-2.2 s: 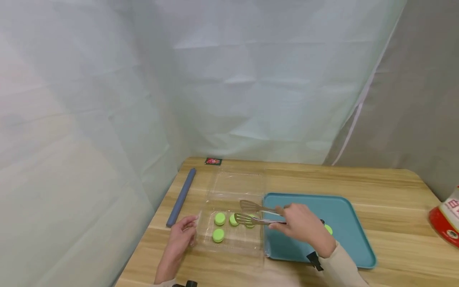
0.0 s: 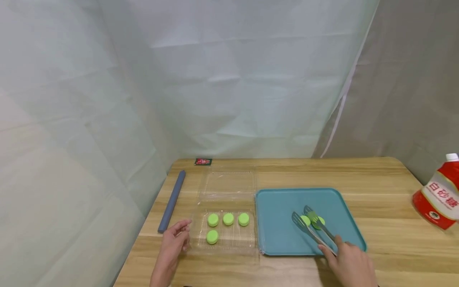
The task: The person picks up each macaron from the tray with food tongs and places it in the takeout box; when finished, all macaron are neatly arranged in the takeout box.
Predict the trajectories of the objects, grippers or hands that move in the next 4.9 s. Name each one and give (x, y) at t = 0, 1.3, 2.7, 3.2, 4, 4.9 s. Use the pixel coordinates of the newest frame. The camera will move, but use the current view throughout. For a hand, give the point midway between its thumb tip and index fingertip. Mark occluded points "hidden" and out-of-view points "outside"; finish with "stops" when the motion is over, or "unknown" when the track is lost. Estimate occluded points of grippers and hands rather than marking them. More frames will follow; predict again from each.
metal food tongs: (325, 238) (313, 225) (262, 228) (255, 233) (253, 235) (274, 228)
green macaron: (305, 221) (286, 210) (236, 222) (231, 231) (229, 238) (229, 238)
right hand: (320, 246) (308, 233) (258, 235) (251, 242) (250, 244) (268, 238)

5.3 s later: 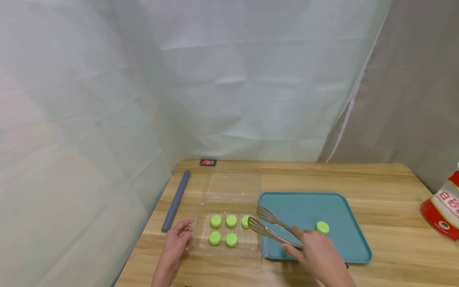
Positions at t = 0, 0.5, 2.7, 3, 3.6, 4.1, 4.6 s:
metal food tongs: (287, 236) (302, 240) (348, 252) (344, 247) (329, 235) (308, 230) (286, 234)
green macaron: (322, 228) (322, 228) (322, 228) (318, 224) (299, 215) (277, 212) (254, 221)
right hand: (278, 243) (296, 245) (343, 265) (339, 259) (322, 244) (303, 239) (282, 242)

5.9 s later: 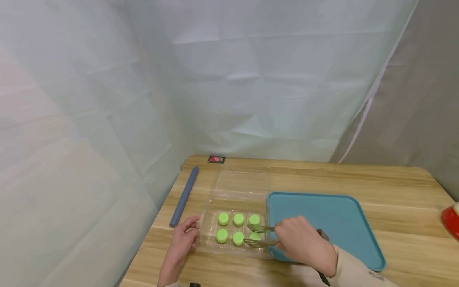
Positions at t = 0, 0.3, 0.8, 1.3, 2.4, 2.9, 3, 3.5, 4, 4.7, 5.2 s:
metal food tongs: (275, 236) (279, 234) (288, 234) (299, 233) (325, 221) (344, 217) (350, 215) (371, 217) (397, 223) (406, 236) (404, 238)
right hand: (272, 246) (274, 245) (278, 236) (289, 234) (323, 230) (343, 226) (349, 225) (371, 226) (397, 231) (406, 242) (405, 249)

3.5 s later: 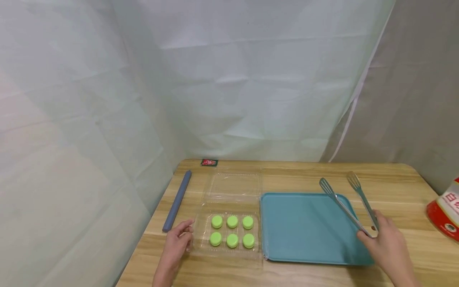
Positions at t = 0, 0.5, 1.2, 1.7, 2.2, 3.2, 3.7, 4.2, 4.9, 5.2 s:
metal food tongs: (359, 213) (384, 218) (394, 230) (391, 232) (391, 234) stops
right hand: (361, 222) (385, 226) (394, 237) (394, 244) (392, 235) (340, 187) (308, 175) (274, 175) (256, 187) (257, 188)

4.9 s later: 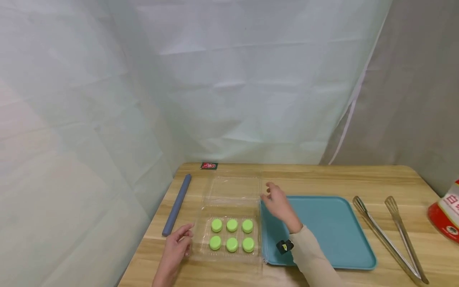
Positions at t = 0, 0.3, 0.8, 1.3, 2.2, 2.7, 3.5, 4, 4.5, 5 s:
clear plastic hinged takeout box: (231, 218) (231, 218) (231, 216) (230, 216) (228, 224) (227, 229) stops
left hand: (184, 233) (184, 233) (184, 234) (184, 233) (184, 234) (177, 231) (175, 242) (177, 248) stops
right hand: (256, 190) (257, 191) (257, 185) (256, 184) (256, 201) (258, 213) (259, 241) (257, 262) (256, 266) (254, 264)

